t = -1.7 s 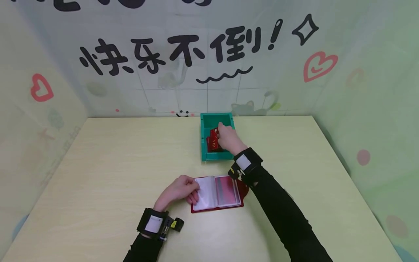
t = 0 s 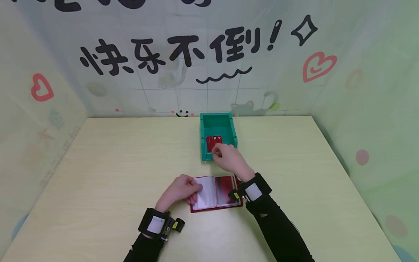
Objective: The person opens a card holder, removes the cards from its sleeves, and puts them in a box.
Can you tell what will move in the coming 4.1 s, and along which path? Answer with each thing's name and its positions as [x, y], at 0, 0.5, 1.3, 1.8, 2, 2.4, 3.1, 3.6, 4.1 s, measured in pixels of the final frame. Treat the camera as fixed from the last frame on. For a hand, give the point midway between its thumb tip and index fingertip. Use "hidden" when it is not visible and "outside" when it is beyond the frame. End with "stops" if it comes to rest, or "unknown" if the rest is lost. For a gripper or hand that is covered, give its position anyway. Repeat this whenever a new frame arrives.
red VIP card: [225, 190] [225, 190] [225, 190] [225, 191] [224, 191] [224, 191] [224, 189] [213, 190] [206, 191]
left hand: [198, 188] [198, 185] [206, 186] [206, 186] [206, 186] [206, 186] [205, 183] [205, 180] [200, 185]
right hand: [210, 154] [217, 175] [221, 176] [222, 176] [221, 176] [222, 175] [224, 173] [217, 179] [210, 184]

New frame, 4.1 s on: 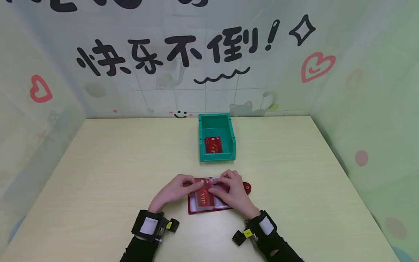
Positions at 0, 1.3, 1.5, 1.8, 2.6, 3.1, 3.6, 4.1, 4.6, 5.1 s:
red VIP card: [204, 192] [205, 193] [205, 194] [208, 193] [216, 191] [221, 178] [219, 159] [217, 144] [214, 141] [212, 144]
right hand: [208, 185] [208, 189] [209, 188] [211, 188] [217, 184] [222, 173] [220, 157] [217, 135] [214, 131] [211, 138]

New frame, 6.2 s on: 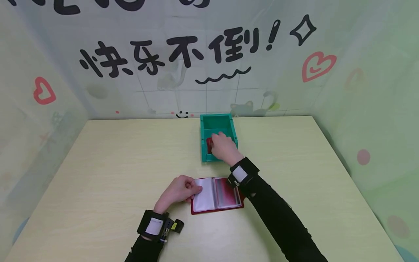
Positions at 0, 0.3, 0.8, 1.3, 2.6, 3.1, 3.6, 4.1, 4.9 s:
red VIP card: [225, 192] [225, 192] [225, 192] [227, 189] [224, 188] [208, 191] stops
right hand: [210, 145] [212, 160] [220, 179] [222, 178] [224, 177] [210, 186] stops

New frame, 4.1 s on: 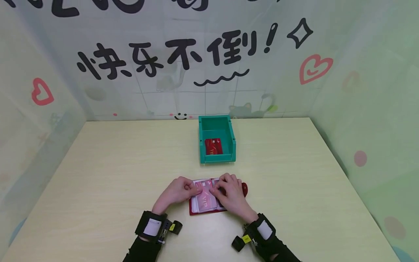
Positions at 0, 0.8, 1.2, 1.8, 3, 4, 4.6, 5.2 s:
red VIP card: [206, 195] [207, 194] [210, 194] [215, 192] [223, 155] [213, 142] [211, 146] [214, 146]
right hand: [209, 190] [210, 190] [212, 189] [216, 186] [222, 148] [212, 135] [211, 144] [210, 146]

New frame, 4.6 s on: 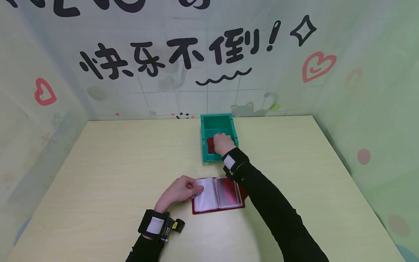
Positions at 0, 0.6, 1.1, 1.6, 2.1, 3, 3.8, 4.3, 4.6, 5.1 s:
red VIP card: [227, 192] [227, 192] [227, 192] [227, 192] [225, 190] [225, 190] [224, 190] [209, 190] stops
left hand: [198, 190] [197, 190] [198, 190] [196, 187] [195, 183] [208, 180] [209, 183] [209, 180] [204, 186] [201, 191]
right hand: [214, 144] [212, 145] [216, 175] [223, 179] [224, 179] [222, 178] [225, 176] [214, 185] stops

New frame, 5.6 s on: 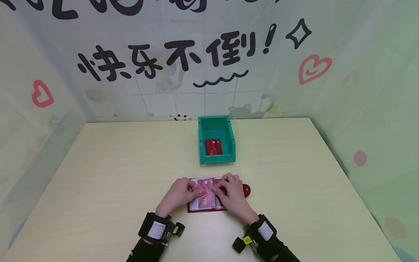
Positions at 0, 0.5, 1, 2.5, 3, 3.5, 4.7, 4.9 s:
red VIP card: [206, 194] [206, 194] [209, 193] [220, 182] [224, 169] [221, 148] [211, 147] [210, 147]
right hand: [211, 188] [210, 191] [211, 190] [219, 178] [223, 161] [220, 139] [211, 146] [210, 147]

